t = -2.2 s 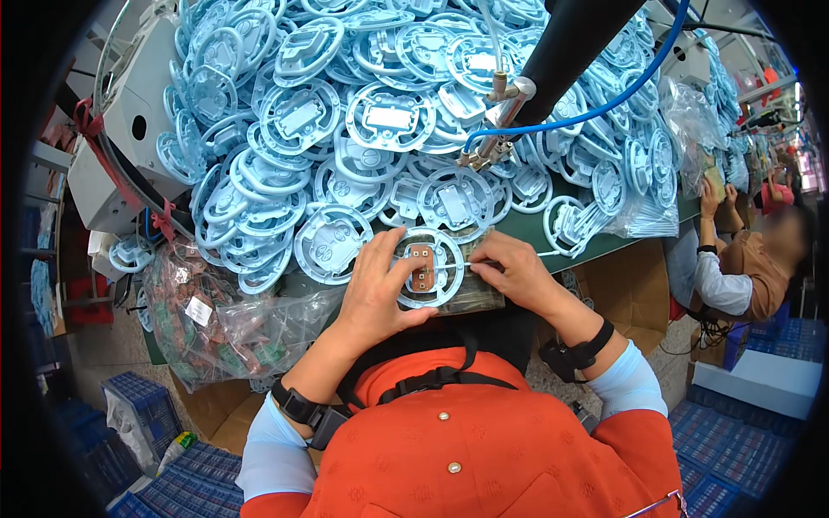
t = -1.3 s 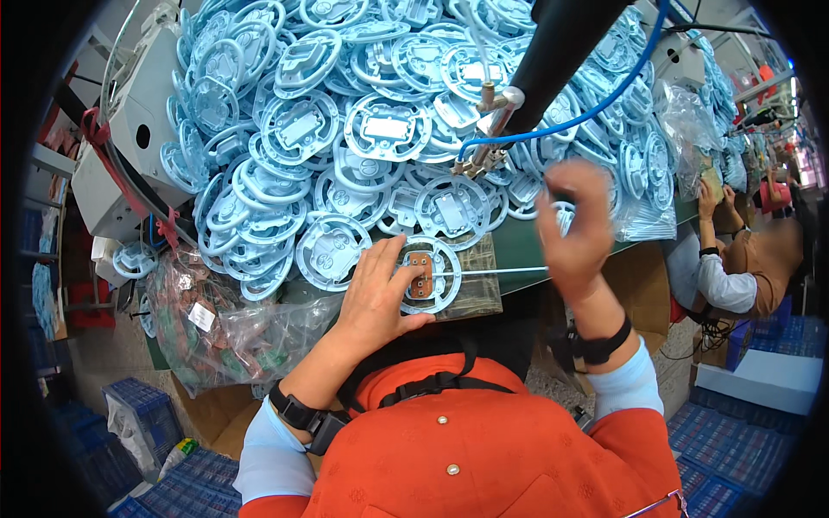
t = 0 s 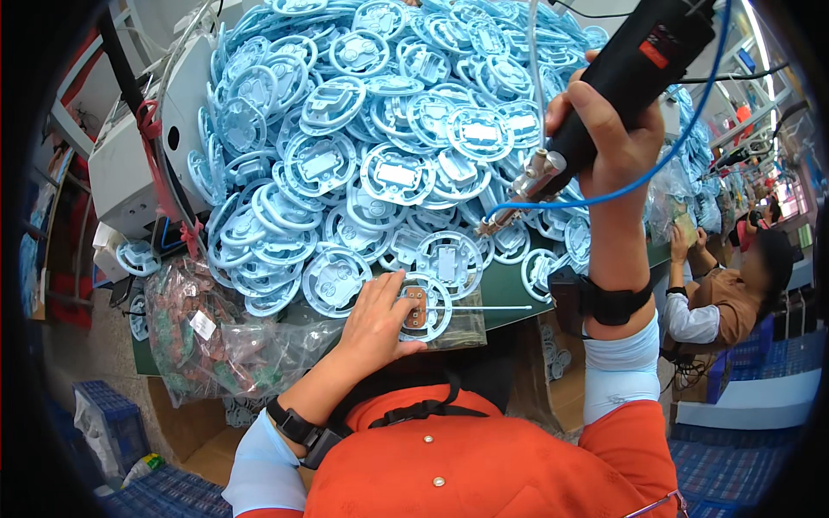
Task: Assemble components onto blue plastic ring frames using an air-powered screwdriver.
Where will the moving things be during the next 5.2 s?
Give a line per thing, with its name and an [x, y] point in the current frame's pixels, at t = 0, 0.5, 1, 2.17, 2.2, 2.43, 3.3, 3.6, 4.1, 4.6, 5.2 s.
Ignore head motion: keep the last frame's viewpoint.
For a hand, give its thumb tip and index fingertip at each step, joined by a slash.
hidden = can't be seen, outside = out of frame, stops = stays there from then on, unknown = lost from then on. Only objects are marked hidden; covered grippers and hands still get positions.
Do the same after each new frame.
black air-powered screwdriver: [615, 88] [562, 139] [552, 142] [541, 124] [541, 124] [535, 144] [564, 159] [567, 159] [596, 157] [599, 171] [587, 177]
blue ring frame with circuit board and rod: [418, 307] [420, 305] [419, 305] [422, 308] [422, 308] [422, 308] [420, 291] stops
left hand: [417, 346]/[416, 303] [418, 344]/[417, 299] [416, 345]/[417, 298] [419, 346]/[416, 302] [418, 346]/[416, 302] [419, 344]/[418, 300] [424, 328]/[421, 282] [423, 328]/[421, 283] [420, 314]/[418, 292] [406, 309]/[409, 275] [419, 329]/[425, 283]
right hand: [570, 91]/[582, 53] [483, 178]/[494, 123] [474, 187]/[485, 135] [455, 155]/[469, 108] [455, 155]/[468, 110] [443, 186]/[459, 140] [472, 204]/[487, 144] [472, 206]/[487, 146] [517, 184]/[520, 127] [512, 198]/[525, 131] [484, 205]/[501, 136]

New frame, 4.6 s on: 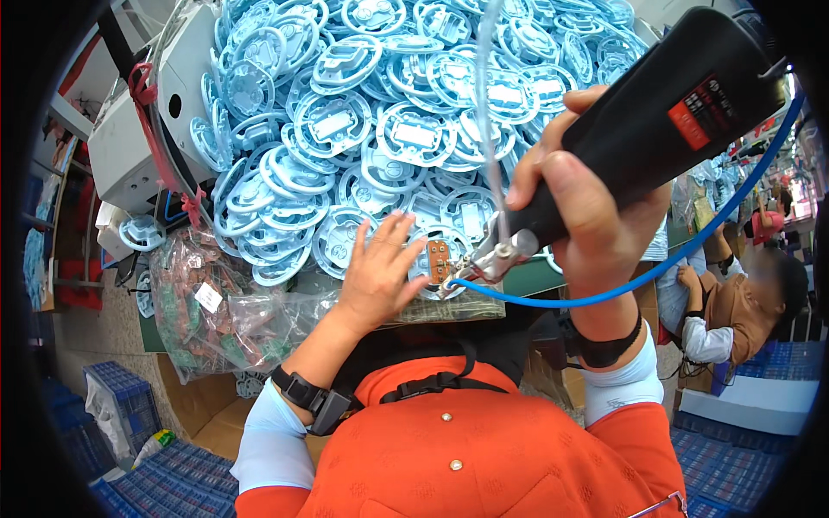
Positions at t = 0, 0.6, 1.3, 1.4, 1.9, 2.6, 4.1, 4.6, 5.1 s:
black air-powered screwdriver: [632, 140] [610, 141] [608, 140] [668, 147] [611, 132] [647, 134] [598, 70] stops
blue ring cover: [346, 242] [346, 242] [346, 242] [346, 242] [346, 242] [346, 242] [440, 265] stops
left hand: [421, 278]/[425, 243] [434, 300]/[442, 251] [428, 297]/[439, 251] [432, 299]/[440, 251] [435, 301]/[440, 250] [435, 301]/[441, 252] [403, 283]/[400, 260] [410, 277]/[416, 255] [409, 278]/[418, 260]
right hand: [553, 156]/[564, 86] [520, 163]/[537, 89] [521, 175]/[540, 107] [566, 157]/[579, 88] [519, 161]/[538, 98] [566, 158]/[581, 98] [463, 303]/[451, 224] stops

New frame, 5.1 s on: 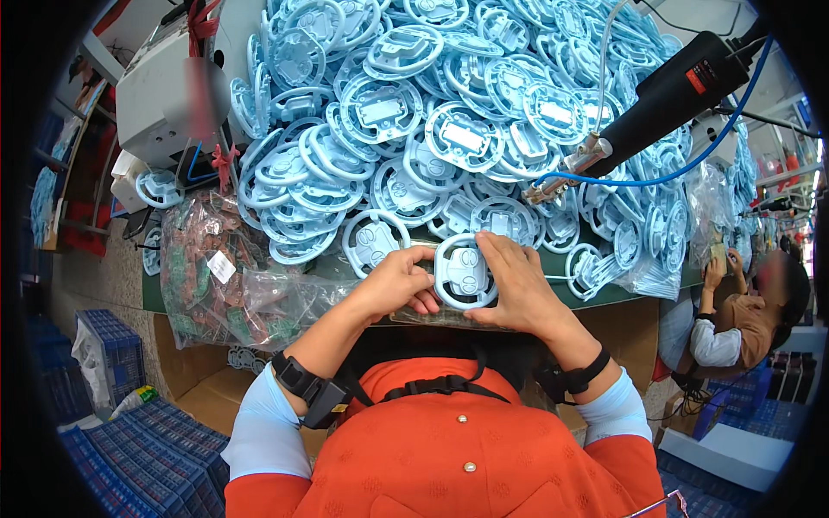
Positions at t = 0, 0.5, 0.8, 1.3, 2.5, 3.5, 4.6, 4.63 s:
black air-powered screwdriver: [661, 109] [661, 109] [661, 109] [693, 102] [645, 129] [637, 126] [642, 148] [640, 146]
blue ring frame with circuit board and rod: [468, 275] [470, 273] [478, 259] [442, 289] [439, 293] [439, 290] [441, 284] [442, 283]
left hand: [432, 278]/[442, 261] [450, 268]/[452, 257] [444, 272]/[444, 250] [410, 300]/[417, 289] [428, 334]/[443, 284] [427, 330]/[411, 237] [436, 325]/[450, 260] [437, 324]/[453, 260]
right hand: [476, 314]/[482, 235] [479, 314]/[482, 236] [622, 219]/[659, 180] [642, 100]/[641, 45] [548, 155]/[566, 93] [529, 153]/[551, 75] [555, 172]/[579, 118] [553, 171]/[576, 119]

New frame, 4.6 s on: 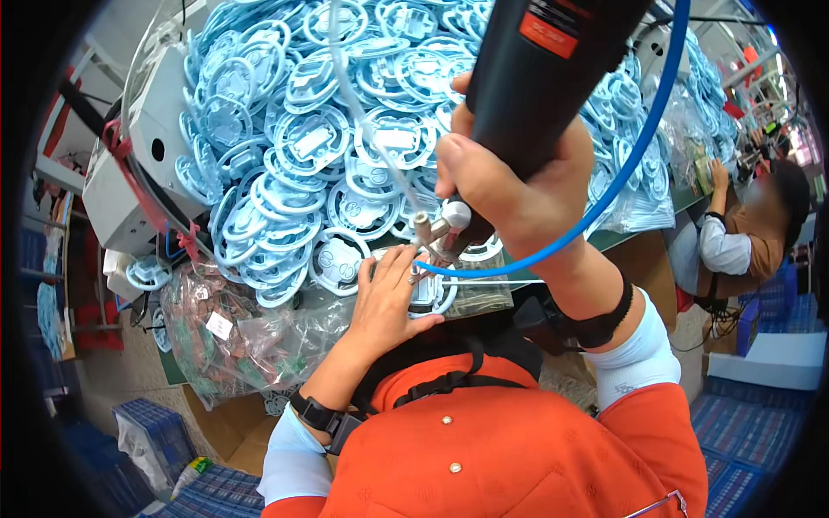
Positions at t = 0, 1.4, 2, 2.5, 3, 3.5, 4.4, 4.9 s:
black air-powered screwdriver: [531, 84] [461, 136] [524, 108] [501, 91] [558, 86] [523, 97] [560, 73] [542, 32]
blue ring frame with circuit board and rod: [422, 282] hidden [419, 269] [415, 267] [408, 277] [407, 276] [399, 281] [358, 274]
left hand: [431, 322]/[424, 257] [436, 304]/[420, 248] [430, 302]/[432, 252] [435, 306]/[431, 263] [436, 305]/[444, 271] [435, 307]/[445, 277] [403, 312]/[395, 259] [358, 293]/[343, 267]
right hand: [447, 148]/[456, 86] [385, 266]/[383, 220] [442, 178]/[464, 113] [432, 179]/[438, 117] [480, 154]/[492, 90] [447, 168]/[462, 105] [496, 105]/[528, 79] [556, 155]/[583, 138]

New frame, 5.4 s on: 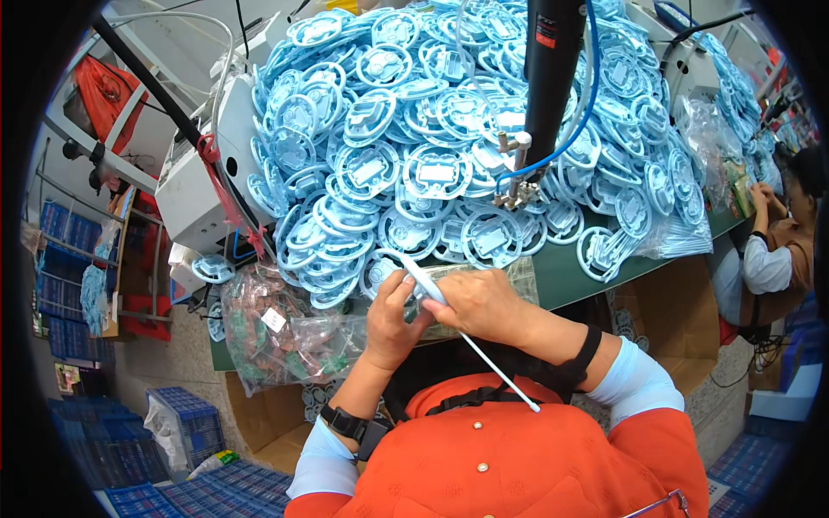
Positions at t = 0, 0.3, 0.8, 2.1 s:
left hand: [427, 305]/[411, 279] [429, 300]/[410, 270] [419, 302]/[421, 281] [362, 345]/[332, 315]
right hand: [426, 309]/[448, 296] [462, 272]/[476, 269] [461, 256]/[475, 249] [441, 271]/[411, 254]

